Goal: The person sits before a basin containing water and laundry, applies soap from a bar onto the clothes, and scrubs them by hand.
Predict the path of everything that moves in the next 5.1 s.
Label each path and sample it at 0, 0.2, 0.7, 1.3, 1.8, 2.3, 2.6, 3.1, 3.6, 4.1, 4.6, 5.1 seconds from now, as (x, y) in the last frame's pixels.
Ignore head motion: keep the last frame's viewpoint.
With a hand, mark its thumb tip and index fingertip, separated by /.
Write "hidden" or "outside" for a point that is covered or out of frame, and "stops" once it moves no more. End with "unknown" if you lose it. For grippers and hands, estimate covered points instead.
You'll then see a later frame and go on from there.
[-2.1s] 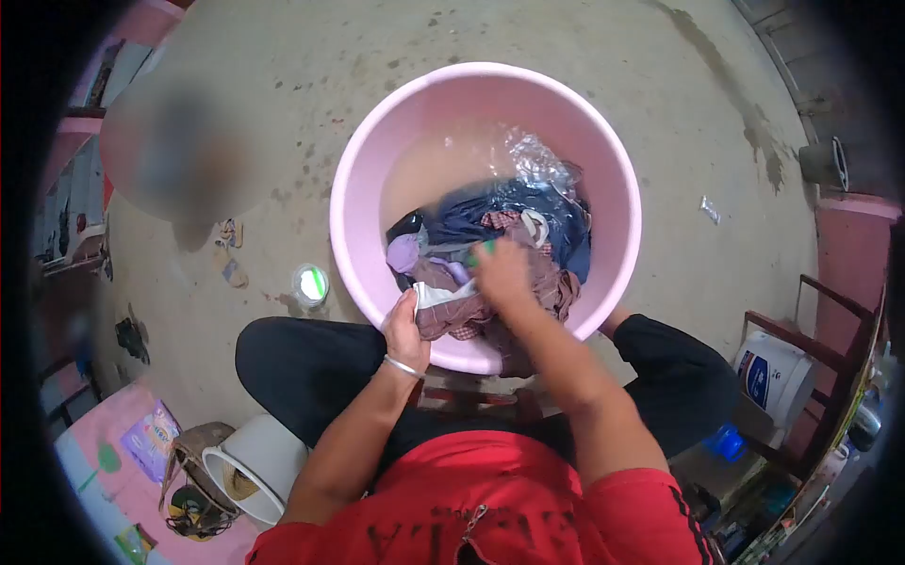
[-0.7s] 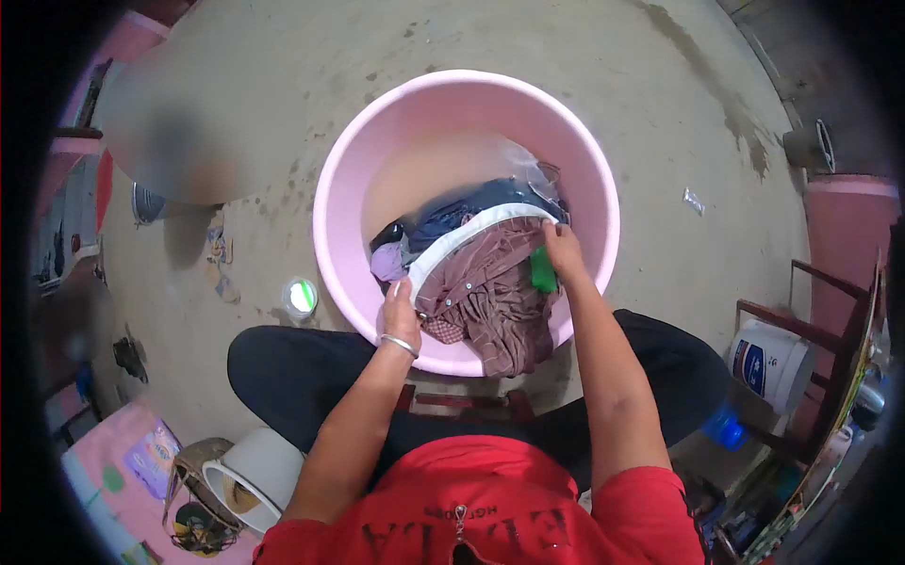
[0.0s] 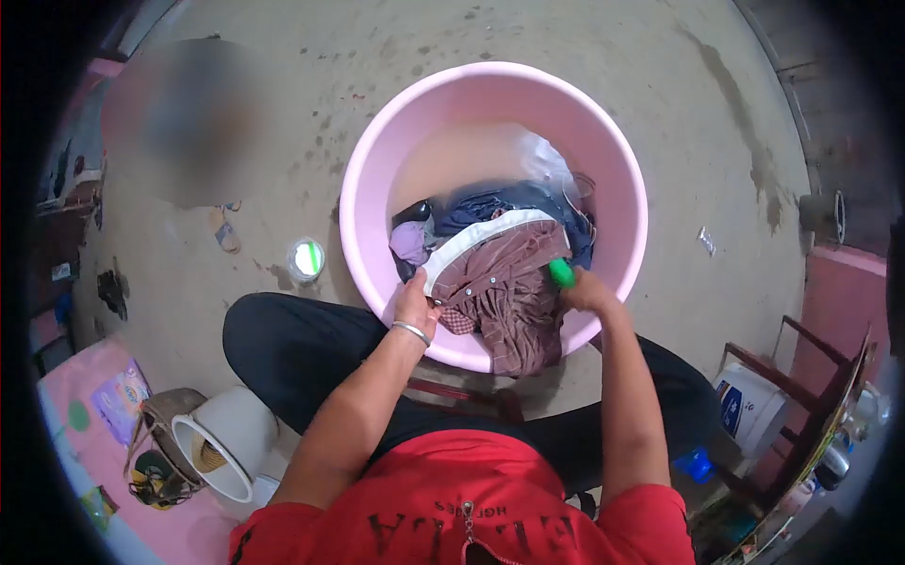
green soap bar: (563, 274) (503, 265) (491, 232) (534, 246) (571, 263) (537, 228) (539, 246) (488, 267) (512, 269) (526, 280) (486, 252) (498, 255)
brown checked shirt with white collar: (505, 282) (488, 289) (481, 289) (497, 296) (513, 292) (507, 288) (505, 289) (528, 287) (540, 291) (511, 268) (546, 291) (551, 289)
left hand: (424, 269)/(433, 267) (426, 265)/(442, 265) (405, 281)/(430, 280) (399, 287)/(421, 286) (489, 223)/(487, 220) (469, 290)/(459, 282) (474, 275)/(479, 274) (454, 227)/(467, 233) (505, 249)/(511, 243) (496, 274)/(497, 274) (462, 259)/(494, 249) (480, 254)/(522, 255)
right hand: (563, 295)/(569, 273) (516, 281)/(518, 251) (504, 234)/(506, 223) (552, 250)/(555, 242) (561, 271)/(580, 264) (537, 239)/(556, 221) (537, 250)/(554, 227) (479, 262)/(506, 242) (506, 267)/(527, 249) (514, 277)/(535, 257) (471, 266)/(490, 234) (492, 253)/(511, 239)

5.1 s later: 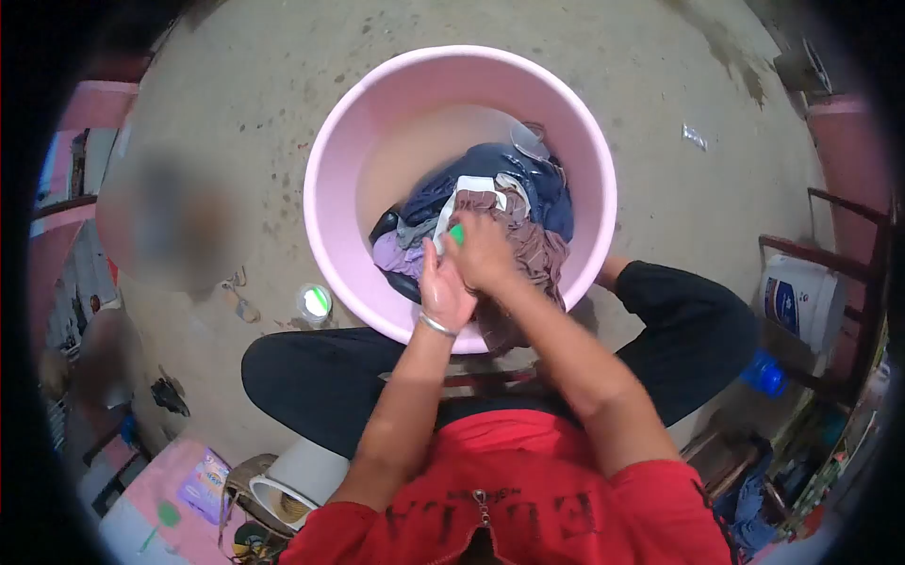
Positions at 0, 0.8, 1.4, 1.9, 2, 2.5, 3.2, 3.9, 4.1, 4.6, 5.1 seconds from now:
green soap bar: (457, 234) (423, 306) (457, 253) (525, 266) (523, 299) (462, 327) (583, 242) (541, 219) (530, 214) (490, 226) (462, 175)
brown checked shirt with white collar: (519, 247) (502, 256) (497, 254) (473, 243) (476, 245) (479, 234) (457, 220) (470, 249) (468, 248) (438, 245) (421, 250)
left hand: (427, 242)/(474, 226) (412, 234)/(444, 219) (375, 186)/(396, 173) (463, 293)/(453, 284) (476, 320)/(459, 300) (422, 241)/(428, 226) (382, 216)/(382, 198) (448, 334)/(441, 325) (425, 327)/(419, 310) (410, 295)/(400, 272) (369, 311)/(366, 288)
right hand: (449, 235)/(465, 215) (423, 311)/(428, 282) (462, 253)/(472, 232) (529, 276)/(532, 247) (531, 300)/(530, 275) (469, 335)/(471, 310) (539, 249)/(536, 229) (526, 209)/(536, 195) (521, 211)/(535, 196) (482, 195)/(470, 208) (451, 154)/(450, 159)

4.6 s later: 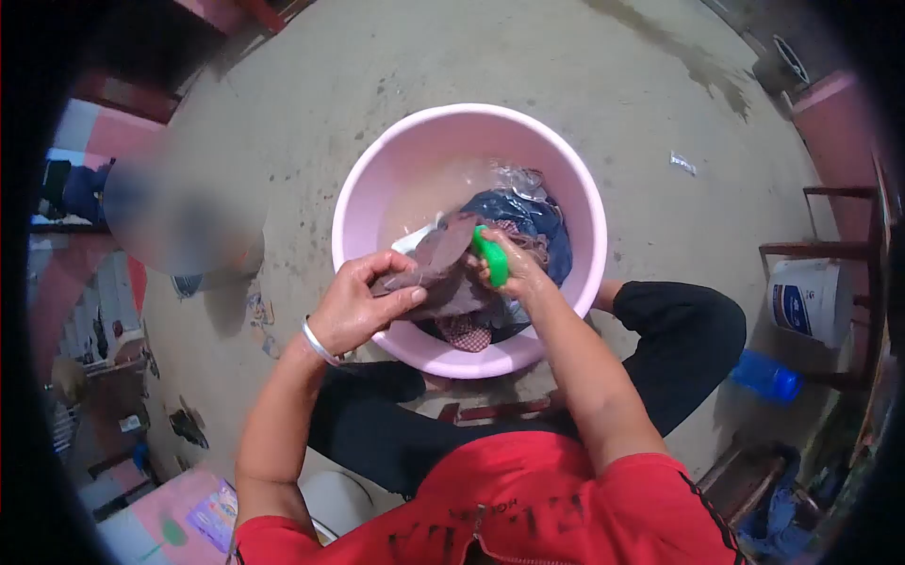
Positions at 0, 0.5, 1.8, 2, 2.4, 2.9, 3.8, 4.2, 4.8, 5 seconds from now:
green soap bar: (492, 257) (467, 216) (471, 256) (537, 223) (543, 251) (463, 283) (523, 244) (506, 241) (471, 290) (540, 213)
brown checked shirt with white collar: (445, 268) (433, 275) (472, 312) (489, 295) (499, 295) (476, 316) (460, 301) (444, 271) (488, 278) (477, 290)
left hand: (420, 294)/(413, 279) (389, 315)/(387, 297) (499, 394)/(503, 398) (501, 376)/(502, 374) (460, 265)/(452, 262) (408, 302)/(430, 293) (371, 245)/(406, 230) (342, 220)/(370, 207) (410, 339)/(426, 333) (395, 343)/(410, 335)
right hand: (483, 230)/(475, 243) (457, 198)/(457, 204) (478, 268)/(466, 252) (527, 236)/(532, 213) (540, 263)/(549, 237) (470, 289)/(472, 264) (508, 245)/(519, 222) (512, 256)/(512, 224) (483, 296)/(480, 275) (521, 227)/(525, 209)

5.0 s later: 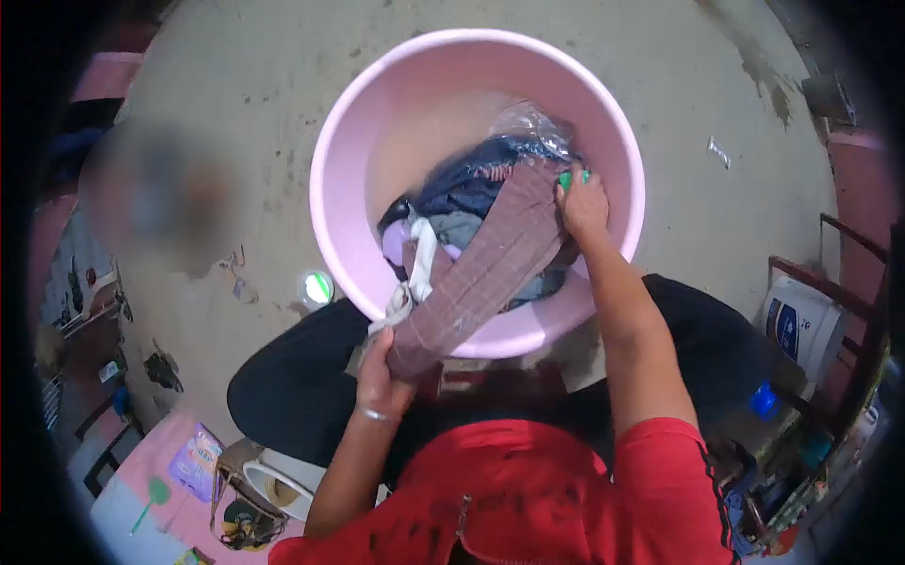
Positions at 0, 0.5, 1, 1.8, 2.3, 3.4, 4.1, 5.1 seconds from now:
green soap bar: (570, 179) (492, 187) (538, 212) (457, 245) (517, 232) (534, 240) (556, 268) (536, 294)
brown checked shirt with white collar: (488, 266) (453, 283) (439, 265) (511, 233) (479, 265) (492, 233) (481, 261) (492, 251)
left hand: (386, 328)/(404, 314) (344, 351)/(360, 330) (312, 264)/(341, 252) (454, 303)/(443, 291) (442, 322)/(432, 312) (422, 235)/(431, 228) (405, 301)/(421, 299) (432, 198)/(425, 196)
right hand: (546, 190)/(553, 170) (487, 198)/(493, 176) (527, 226)/(536, 201) (462, 258)/(464, 232) (505, 229)/(520, 203) (516, 234)/(538, 218) (543, 257)/(567, 239) (529, 284)/(548, 259)

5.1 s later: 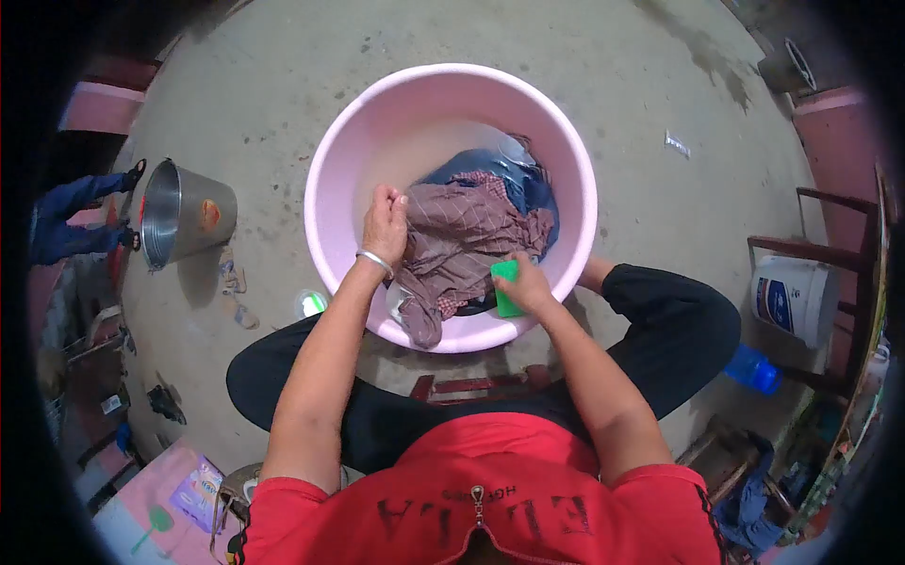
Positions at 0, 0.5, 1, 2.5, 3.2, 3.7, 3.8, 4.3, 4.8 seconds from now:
brown checked shirt with white collar: (460, 247) (443, 275) (471, 271) (439, 286) (420, 268) (445, 258) (426, 273) (420, 261) (420, 275)
left hand: (402, 201)/(397, 202) (429, 295)/(413, 270) (396, 237)/(408, 247) (430, 253)/(416, 255) (373, 221)/(384, 221) (378, 211)/(397, 234) (395, 214)/(411, 226) (373, 220)/(374, 224) (376, 197)/(398, 193)
right hand: (499, 279)/(515, 256) (493, 268)/(495, 261) (382, 286)/(388, 266) (431, 306)/(440, 263) (418, 238)/(429, 229) (370, 227)/(382, 227) (396, 201)/(407, 206) (463, 197)/(475, 216) (375, 192)/(391, 195)

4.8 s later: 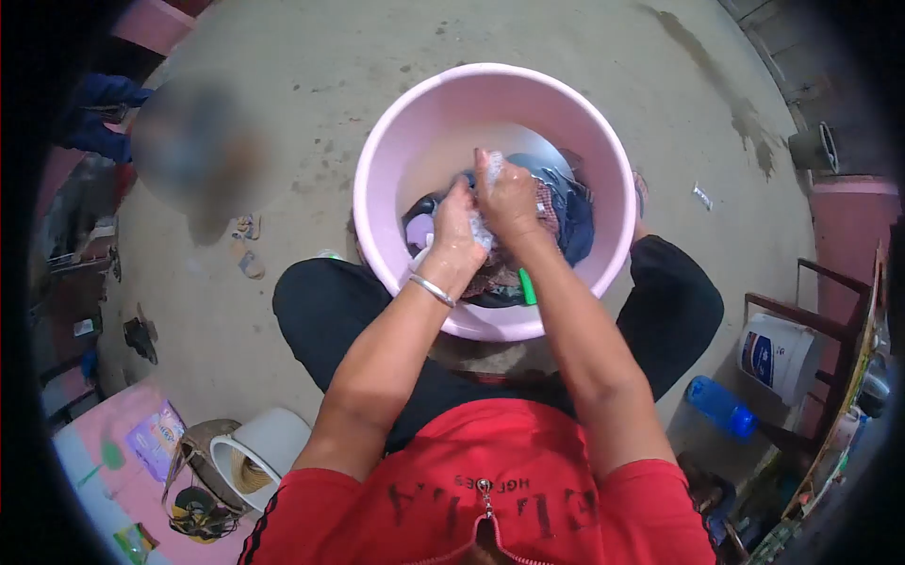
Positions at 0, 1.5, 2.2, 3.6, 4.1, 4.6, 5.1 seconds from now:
brown checked shirt with white collar: (488, 254) (503, 240) (484, 262) (489, 221) (470, 236) (488, 222) (490, 180)
left hand: (461, 171)/(486, 173) (498, 213)/(503, 198) (471, 180)/(492, 187) (484, 171)/(477, 173) (442, 172)/(451, 172) (481, 153)/(493, 164) (455, 127)/(455, 128)
right hand: (469, 166)/(477, 173) (516, 170)/(521, 184) (469, 170)/(479, 185) (495, 153)/(497, 171) (452, 177)/(458, 169) (500, 138)/(500, 154) (531, 140)/(521, 140)

